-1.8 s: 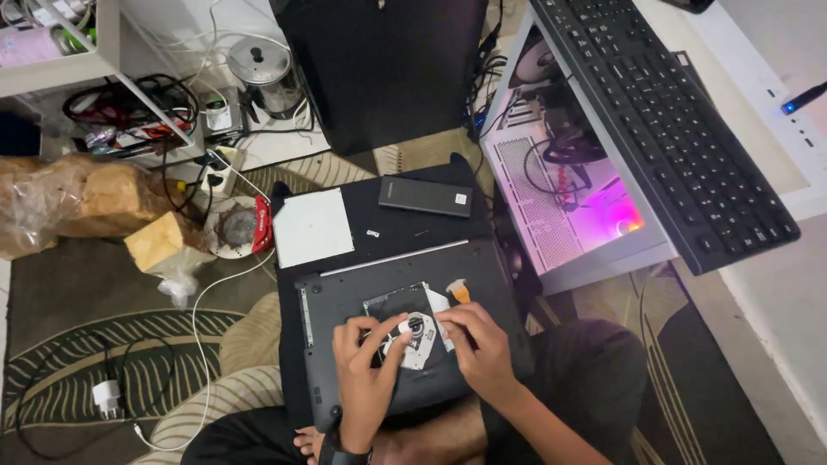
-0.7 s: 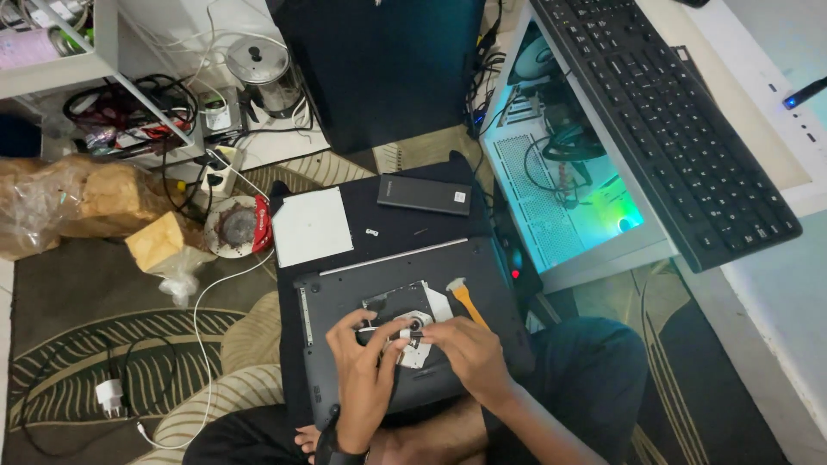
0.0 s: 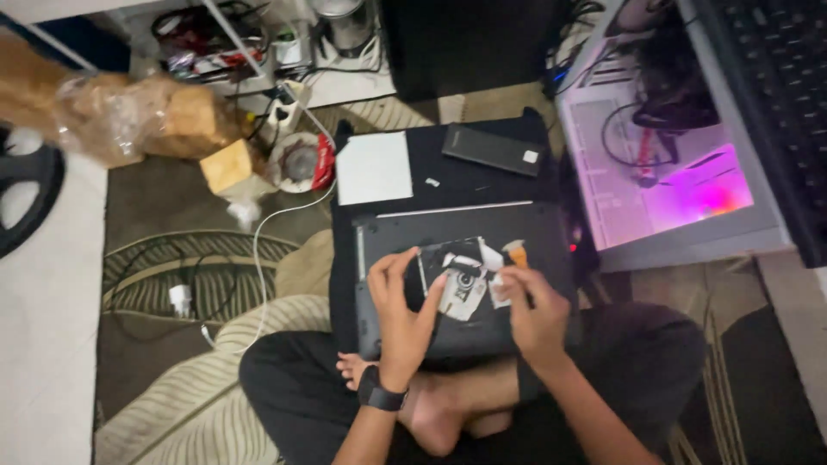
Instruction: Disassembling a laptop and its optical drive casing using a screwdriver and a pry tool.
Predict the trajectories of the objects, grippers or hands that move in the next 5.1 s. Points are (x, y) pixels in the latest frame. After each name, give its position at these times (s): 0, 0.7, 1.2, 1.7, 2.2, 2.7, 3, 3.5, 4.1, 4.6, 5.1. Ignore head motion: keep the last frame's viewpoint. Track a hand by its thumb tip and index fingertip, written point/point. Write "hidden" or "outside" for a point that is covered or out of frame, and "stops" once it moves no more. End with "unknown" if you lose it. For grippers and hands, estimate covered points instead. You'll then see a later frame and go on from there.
black and silver screwdriver: (473, 267) (487, 243) (458, 243) (445, 230) (476, 187) (472, 190) (480, 194) stops
laptop optical drive: (459, 282) (445, 283) (435, 281) (432, 285) (448, 280) (455, 281) (455, 277) (457, 271) (493, 291) (454, 326) (468, 305)
left hand: (439, 276)/(418, 248) (446, 297)/(419, 251) (447, 296)/(417, 250) (445, 296)/(423, 251) (443, 295)/(442, 288) (466, 327)/(446, 281) (469, 332)/(447, 284) (475, 317)/(454, 256) (504, 363)/(461, 272) (401, 275)/(440, 242) (316, 332)/(354, 305)
right hand: (505, 275)/(502, 271) (463, 263)/(465, 247) (445, 264)/(453, 255) (444, 262)/(455, 259) (482, 201)/(482, 180) (531, 200)/(493, 182) (503, 212)/(500, 199) (505, 356)/(495, 351) (504, 315)/(504, 289) (452, 361)/(465, 325) (481, 329)/(477, 305)

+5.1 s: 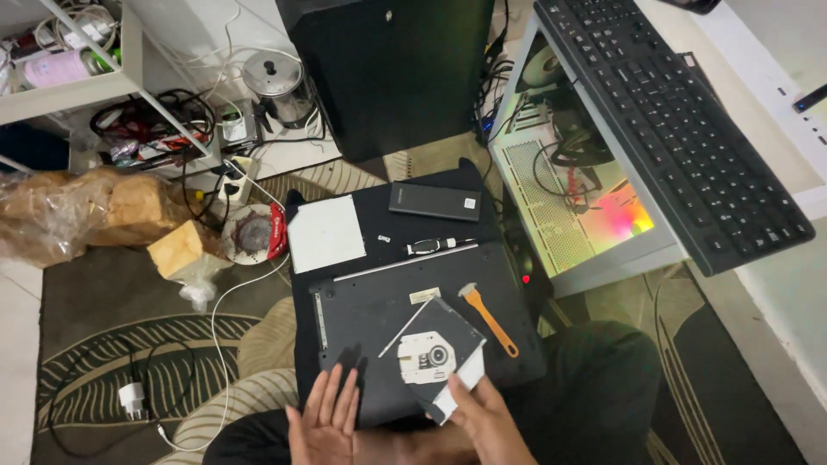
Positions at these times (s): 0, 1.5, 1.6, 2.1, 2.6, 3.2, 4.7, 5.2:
laptop optical drive: (434, 357) (407, 345) stops
left hand: (288, 410)/(326, 373) (524, 382)/(528, 310) (524, 368)/(527, 307) (488, 372)/(480, 322) (476, 367)/(473, 361) (416, 369)/(429, 364) (399, 387)/(449, 371) (386, 427)/(393, 391)
right hand: (453, 377)/(447, 352) (496, 297)/(449, 272) (488, 283)/(442, 256) (534, 267)/(472, 238) (525, 303)/(472, 265) (438, 397)/(419, 374) (455, 386)/(448, 381) (445, 409)/(433, 399)

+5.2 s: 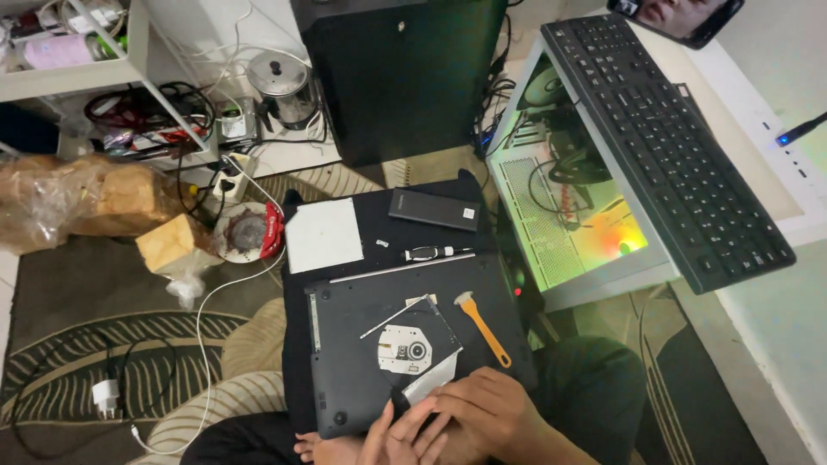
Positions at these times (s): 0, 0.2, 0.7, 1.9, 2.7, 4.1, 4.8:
left hand: (378, 432)/(386, 396) (392, 409)/(439, 392) (369, 374)/(380, 360) (393, 350)/(387, 322) stops
right hand: (445, 413)/(431, 402) (453, 407)/(437, 410) (471, 404)/(476, 415) (369, 234)/(367, 237) (340, 231)/(332, 235) (362, 253)/(368, 243) (366, 254)/(366, 246)

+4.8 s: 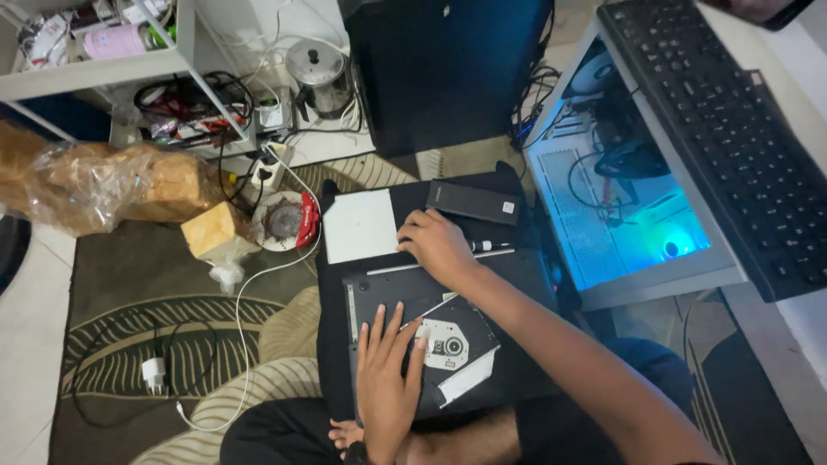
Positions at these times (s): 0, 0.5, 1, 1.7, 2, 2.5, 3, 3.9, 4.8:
right hand: (398, 248)/(398, 240) (401, 242)/(402, 244) (397, 231)/(401, 236) (373, 216)/(374, 225) (356, 194)/(341, 181) (375, 224)/(359, 190) (399, 245)/(400, 242) (401, 229)/(400, 228) (405, 245)/(403, 247)

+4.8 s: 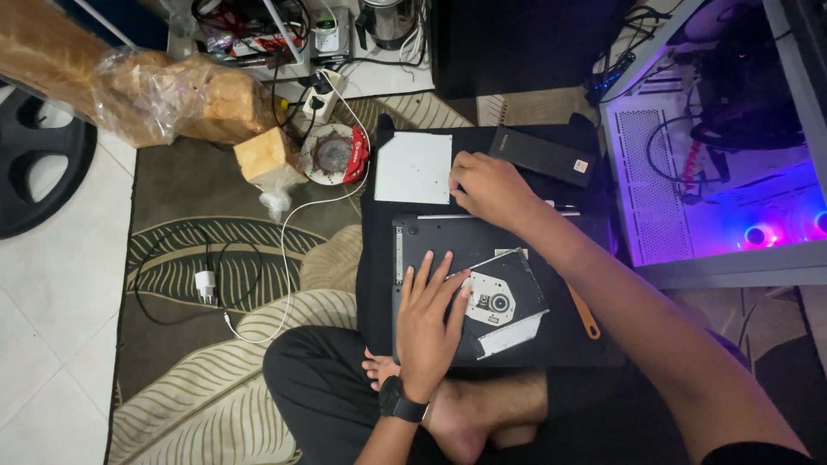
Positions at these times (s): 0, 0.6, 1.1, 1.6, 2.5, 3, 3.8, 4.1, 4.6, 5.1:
orange-handled tool: (583, 309) (583, 309) (583, 309) (583, 309) (583, 309) (596, 302) (523, 297) (524, 291) (557, 265) (492, 280)
left hand: (466, 291)/(469, 271) (467, 291)/(473, 271) (469, 291)/(474, 271) (471, 293)/(472, 271) (504, 333)/(487, 282) (507, 359)/(488, 274) (513, 348)/(478, 264) stops
right hand: (460, 191)/(457, 193) (431, 171)/(433, 172) (468, 186)/(475, 183) (443, 168)/(430, 171) (603, 277)/(601, 276) (586, 302)/(589, 295) (502, 297)/(504, 294) (505, 287)/(506, 287) (535, 263)/(530, 271) (468, 282)/(464, 273)

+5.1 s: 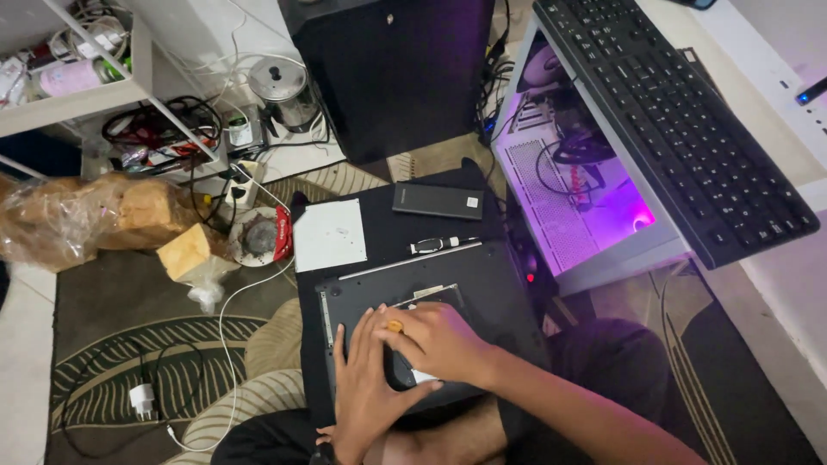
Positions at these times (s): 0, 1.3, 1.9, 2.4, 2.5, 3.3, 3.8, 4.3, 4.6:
laptop optical drive: (416, 359) (429, 332) (425, 338) (410, 345) (412, 339) (423, 335) stops
orange-handled tool: (395, 327) (452, 285) (472, 334) (402, 312) (391, 333) (427, 332) (439, 289) (419, 303) (453, 333)
right hand: (384, 333)/(381, 325) (454, 282)/(449, 287) (471, 330)/(471, 335) (397, 322)/(402, 317) (397, 345)/(405, 348) (437, 347)/(435, 348) (442, 286)/(453, 297) (416, 301)/(426, 304) (457, 343)/(474, 351)

